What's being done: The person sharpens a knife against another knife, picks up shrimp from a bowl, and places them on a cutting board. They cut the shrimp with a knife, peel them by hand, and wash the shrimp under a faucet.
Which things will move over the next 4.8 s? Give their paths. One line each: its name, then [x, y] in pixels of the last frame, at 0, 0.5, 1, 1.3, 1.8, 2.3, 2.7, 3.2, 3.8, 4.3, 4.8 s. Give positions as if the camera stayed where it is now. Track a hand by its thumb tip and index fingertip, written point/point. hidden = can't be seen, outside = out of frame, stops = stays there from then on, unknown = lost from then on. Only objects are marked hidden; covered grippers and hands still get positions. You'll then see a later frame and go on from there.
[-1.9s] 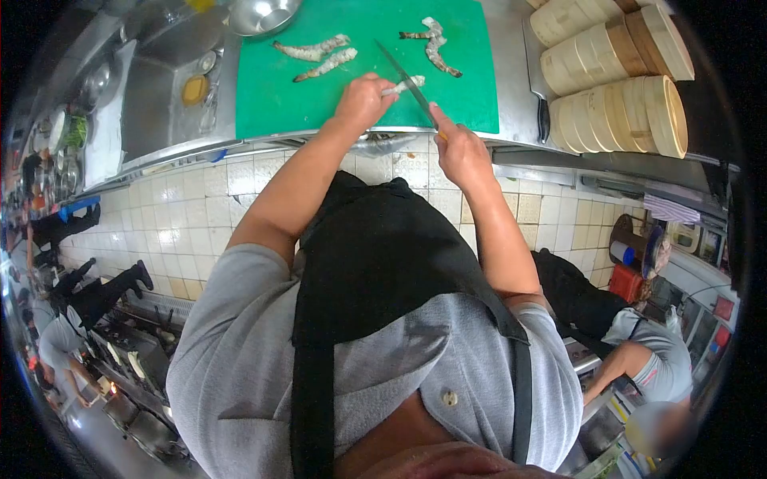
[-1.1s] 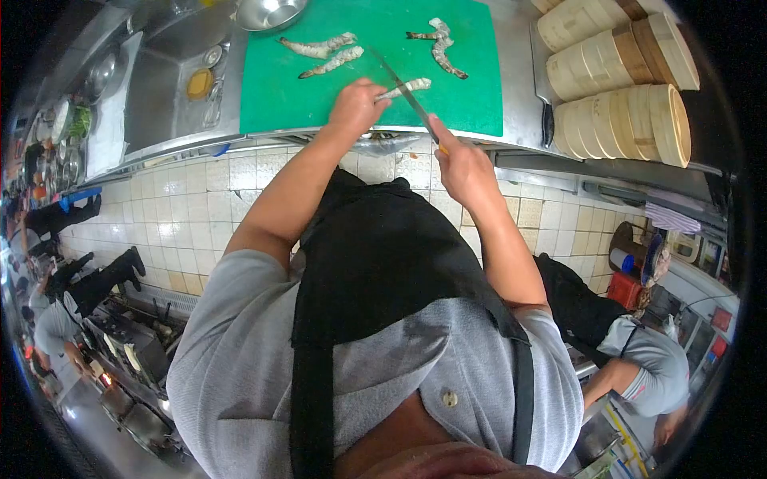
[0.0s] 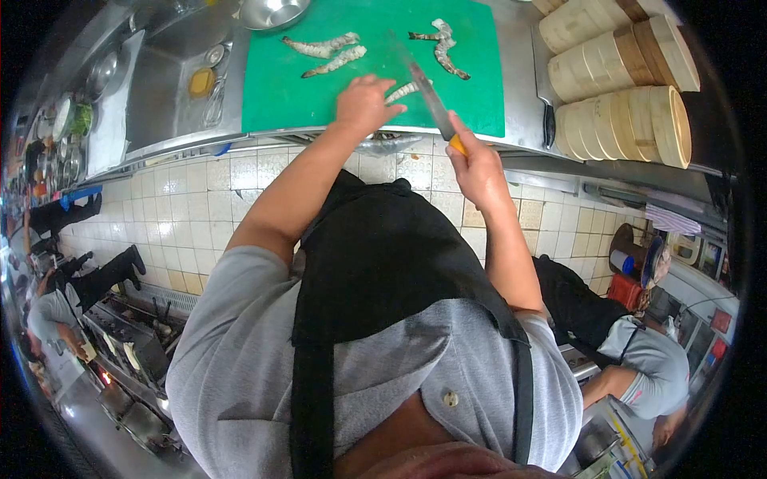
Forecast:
yellow-handled kitchen knife: [440, 114] [499, 143] [489, 153] [489, 155] [453, 144] [445, 146] [438, 169] [466, 151] [452, 121] [447, 108] [440, 110]
raw tail-on shrimp: [401, 92] [344, 44] [331, 56] stops
raw tail-on shrimp: [437, 35] [437, 35] [438, 26] [412, 54] [394, 70] [388, 78] [386, 82] [410, 82] stops
left hand: [398, 101]/[390, 91] [353, 50]/[343, 35] [430, 44]/[430, 35] [391, 63]/[390, 60] [399, 74]/[385, 68] [395, 72]/[386, 65] [392, 71]/[384, 67] [400, 93]/[407, 78] [402, 92]/[402, 82] stops
right hand: [451, 150]/[453, 113] [497, 181]/[510, 150] [487, 192]/[503, 162] [488, 196]/[502, 166] [461, 175]/[465, 144] [454, 175]/[457, 144] [451, 199]/[448, 169] [471, 188]/[480, 153] [464, 160]/[464, 123] [460, 147]/[458, 111] [457, 152]/[451, 114]

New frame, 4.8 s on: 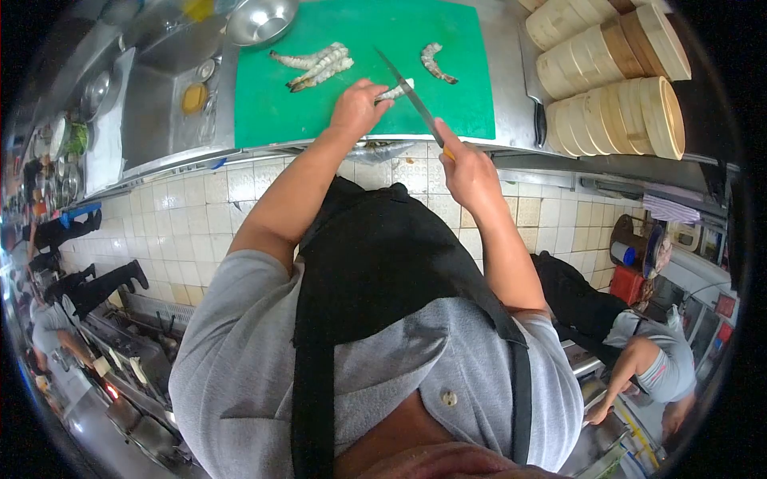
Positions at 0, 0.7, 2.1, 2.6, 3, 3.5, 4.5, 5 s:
yellow-handled kitchen knife: [428, 117] [415, 124] [400, 122] [406, 117] [449, 120] [450, 120] [478, 155] [451, 154]
raw tail-on shrimp: [392, 92] [392, 94] [392, 91] [392, 90] [392, 85] [351, 57] [339, 59] [339, 59]
raw tail-on shrimp: [431, 66] [431, 66] [431, 66] [431, 66] [431, 66] [431, 66] [414, 50] [396, 81]
left hand: [390, 102]/[385, 91] [383, 109]/[378, 99] [377, 111]/[371, 107] [381, 112]/[374, 107] [388, 96]/[381, 90] [352, 69]/[345, 66] [420, 64]/[415, 54] [405, 82]/[389, 77]
right hand: [447, 158]/[439, 121] [438, 162]/[428, 127] [421, 153]/[413, 119] [426, 149]/[420, 112] [458, 157]/[460, 123] [460, 160]/[463, 126] [477, 192]/[489, 165] [458, 185]/[463, 155]

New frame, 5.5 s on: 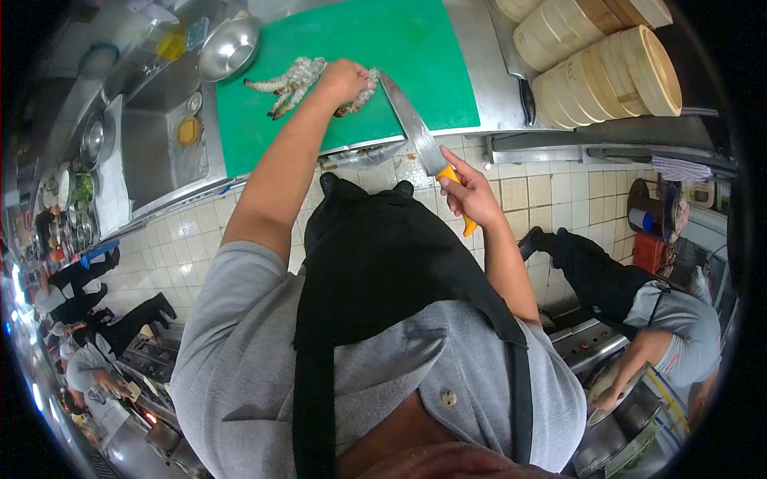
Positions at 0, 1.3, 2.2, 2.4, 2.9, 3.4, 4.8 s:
yellow-handled kitchen knife: [429, 153] [440, 145] [417, 120] [411, 113] [403, 118] [395, 117] [403, 113]
left hand: [371, 86]/[362, 79] [375, 104]/[373, 93] [375, 105]/[370, 95] [374, 105]/[369, 95] [370, 111]/[365, 102] [365, 114]/[360, 108] [365, 115]/[360, 108]
right hand: [442, 183]/[442, 150] [461, 189]/[452, 154] [436, 155]/[424, 121] [430, 150]/[418, 116] [424, 154]/[411, 119] [418, 154]/[403, 120] [418, 144]/[407, 109]

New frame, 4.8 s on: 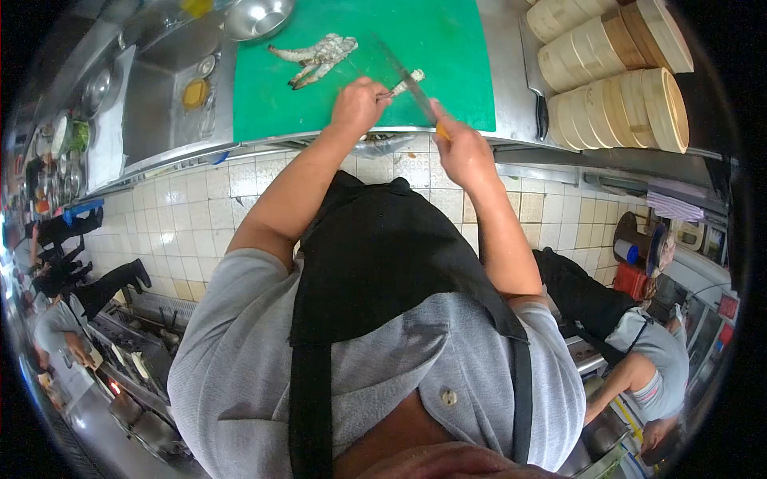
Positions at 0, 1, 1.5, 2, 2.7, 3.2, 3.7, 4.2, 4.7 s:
yellow-handled kitchen knife: [425, 105] [450, 75] stops
raw tail-on shrimp: [337, 51] [337, 51] [337, 51] [337, 51] [337, 51] [337, 51] [337, 51] [341, 52] [275, 54]
raw tail-on shrimp: [404, 85] [410, 81] [345, 80] [220, 112] [191, 123] [241, 92] [308, 14] [257, 23] [257, 23]
left hand: [388, 100]/[385, 92] [406, 89]/[399, 83] [328, 74]/[321, 69] [180, 128]/[176, 128] [144, 133]/[143, 132] [173, 106]/[179, 98] [225, 83]/[234, 78] [256, 76]/[265, 72] [258, 59]/[270, 54]
right hand: [440, 136]/[435, 101] [433, 109]/[432, 88] [353, 94]/[353, 88] [205, 136]/[208, 133] [193, 100]/[191, 90] [201, 95]/[206, 93] [255, 22]/[262, 9] [334, 55]/[355, 57] [260, 61]/[269, 54]

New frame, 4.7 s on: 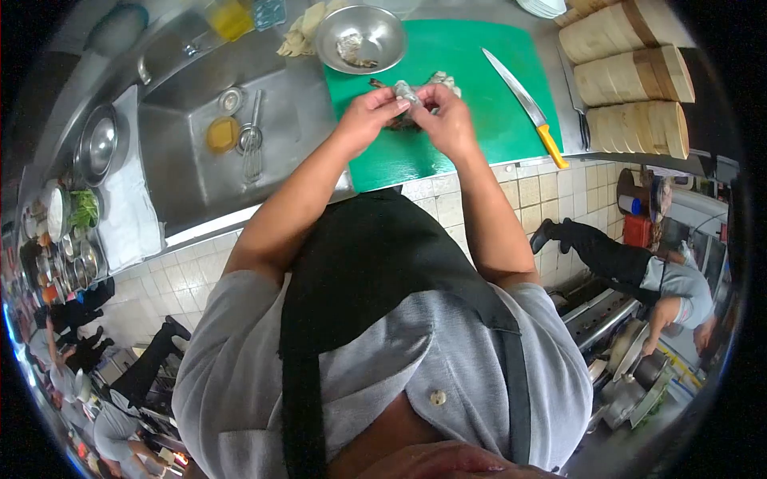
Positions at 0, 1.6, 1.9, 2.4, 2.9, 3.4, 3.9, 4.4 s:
raw tail-on shrimp: [442, 110] [442, 110] [442, 110] [442, 110] [455, 104] [423, 114] [311, 113] [260, 116]
raw tail-on shrimp: [405, 96] [196, 165] [221, 151] [356, 40] [379, 46] stops
left hand: [403, 104]/[406, 97] [173, 167]/[175, 160] [203, 149]/[208, 142] [335, 28]/[325, 11] [342, 107]/[347, 95] [341, 121]/[350, 111] [295, 109]/[305, 99] [253, 119]/[259, 110]
right hand: [410, 107]/[415, 100] [268, 130]/[263, 125] [312, 127]/[309, 121] [433, 115]/[451, 111] [452, 104]/[468, 94] [424, 114]/[427, 92] [319, 117]/[315, 102] [260, 106]/[267, 105]

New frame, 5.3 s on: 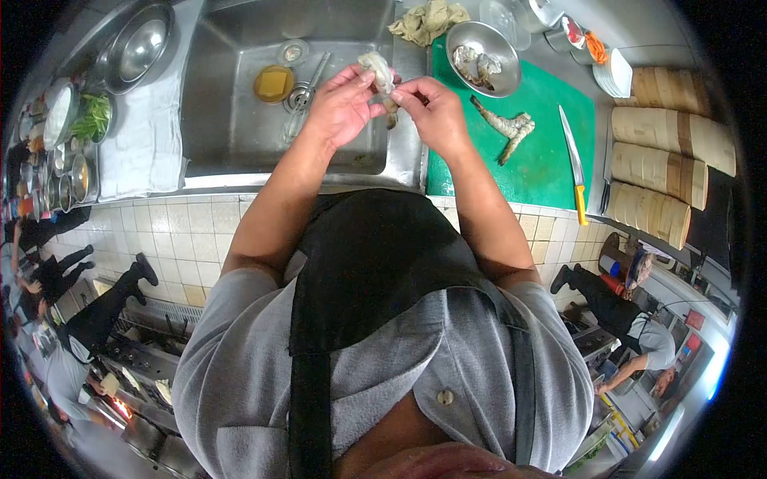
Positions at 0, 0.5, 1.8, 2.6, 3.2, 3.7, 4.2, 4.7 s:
raw tail-on shrimp: [516, 138] [516, 138] [516, 138] [516, 138] [483, 143] [431, 120] [401, 102] [377, 96]
raw tail-on shrimp: [383, 81] [377, 79] [404, 94] [477, 63] stops
left hand: [367, 74]/[376, 67] [361, 71]/[370, 67] [399, 83]/[408, 79] [482, 83]/[485, 72] [437, 127]/[444, 123] [415, 102]/[429, 87] [389, 89]/[397, 81] [361, 83]/[368, 76]
right hand: [393, 97]/[399, 92] [410, 86]/[409, 89] [432, 104]/[440, 101] [516, 153]/[529, 146] [492, 144]/[488, 128] [447, 131]/[436, 115] [414, 105]/[414, 97] [400, 91]/[401, 87]

